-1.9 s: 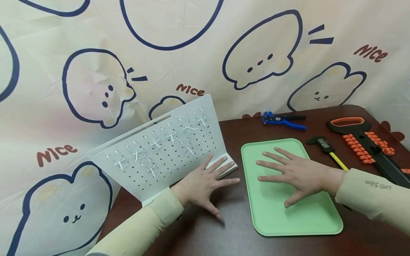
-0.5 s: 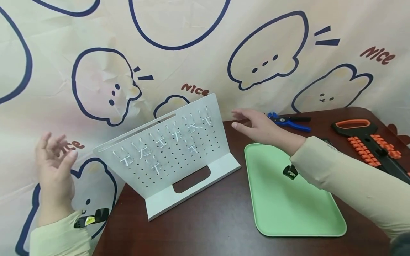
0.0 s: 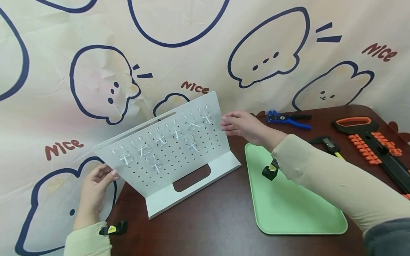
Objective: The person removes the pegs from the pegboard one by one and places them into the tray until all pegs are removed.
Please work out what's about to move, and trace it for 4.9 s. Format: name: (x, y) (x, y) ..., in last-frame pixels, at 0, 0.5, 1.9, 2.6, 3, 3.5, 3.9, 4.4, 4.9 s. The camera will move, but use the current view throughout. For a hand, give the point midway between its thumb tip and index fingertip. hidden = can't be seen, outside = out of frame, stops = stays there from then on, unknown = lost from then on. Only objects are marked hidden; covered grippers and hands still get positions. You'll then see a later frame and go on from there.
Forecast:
white metal peg hook: (206, 117) (206, 117) (241, 120) (260, 149) (259, 149) stops
right hand: (219, 120) (209, 119) (239, 128) (257, 155) (255, 156) (253, 156) (240, 141) (203, 129) (195, 125)

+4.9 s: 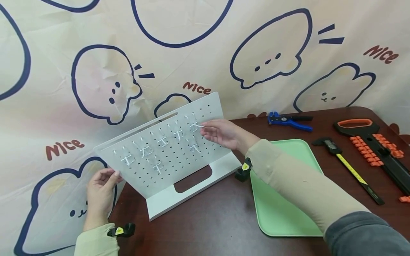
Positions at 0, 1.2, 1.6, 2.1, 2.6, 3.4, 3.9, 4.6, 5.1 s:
white metal peg hook: (194, 124) (260, 125) (269, 139) (266, 145) (267, 148) (267, 148) hidden hidden (266, 148)
right hand: (197, 125) (260, 135) (268, 147) (267, 153) (265, 155) (263, 156) (238, 138) (186, 134) (175, 135)

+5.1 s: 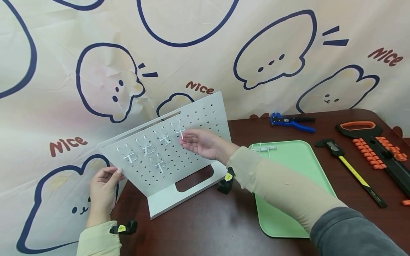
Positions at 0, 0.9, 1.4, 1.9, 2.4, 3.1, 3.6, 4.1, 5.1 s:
white metal peg hook: (181, 131) (180, 131) (187, 127) (236, 125) (275, 131) (281, 142) (278, 145) (278, 146) hidden
right hand: (178, 134) (175, 135) (184, 137) (235, 133) (272, 137) (279, 149) (276, 150) (276, 152) (241, 139)

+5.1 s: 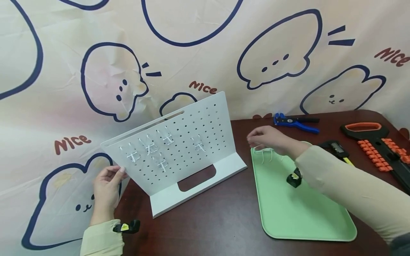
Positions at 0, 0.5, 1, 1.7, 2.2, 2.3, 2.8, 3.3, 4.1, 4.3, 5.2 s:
white metal peg hook: (168, 137) (168, 137) (168, 137) (165, 137) (189, 125) (196, 122) (227, 114) (262, 114) (293, 132) (294, 136) (293, 146)
right hand: (244, 139) (205, 132) (174, 135) (165, 146) (187, 137) (194, 135) (223, 127) (257, 125) (289, 140) (290, 144) (289, 152)

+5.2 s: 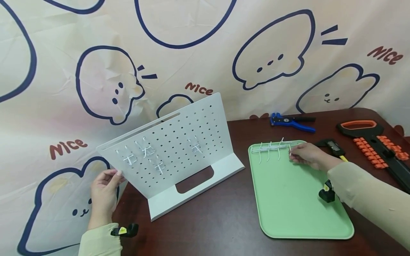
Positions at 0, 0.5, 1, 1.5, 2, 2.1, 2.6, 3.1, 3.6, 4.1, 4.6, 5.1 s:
white metal peg hook: (147, 148) (147, 148) (147, 148) (147, 148) (147, 148) (147, 148) (147, 148) (147, 148) (145, 150) (143, 148) (191, 132) (238, 127)
right hand: (285, 151) (287, 153) (288, 151) (246, 130) (194, 127) (185, 129) (160, 143) (144, 152) (138, 156) (139, 161) (188, 146) (235, 137)

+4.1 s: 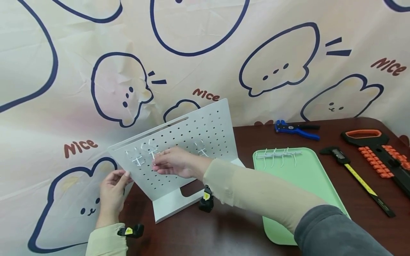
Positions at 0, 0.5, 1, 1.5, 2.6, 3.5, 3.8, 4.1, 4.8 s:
white metal peg hook: (151, 150) (198, 136) (243, 132) (280, 131) (302, 137) (304, 150) stops
right hand: (148, 162) (195, 149) (241, 141) (270, 140) (304, 143) (301, 158) (300, 158) (304, 157) (249, 129)

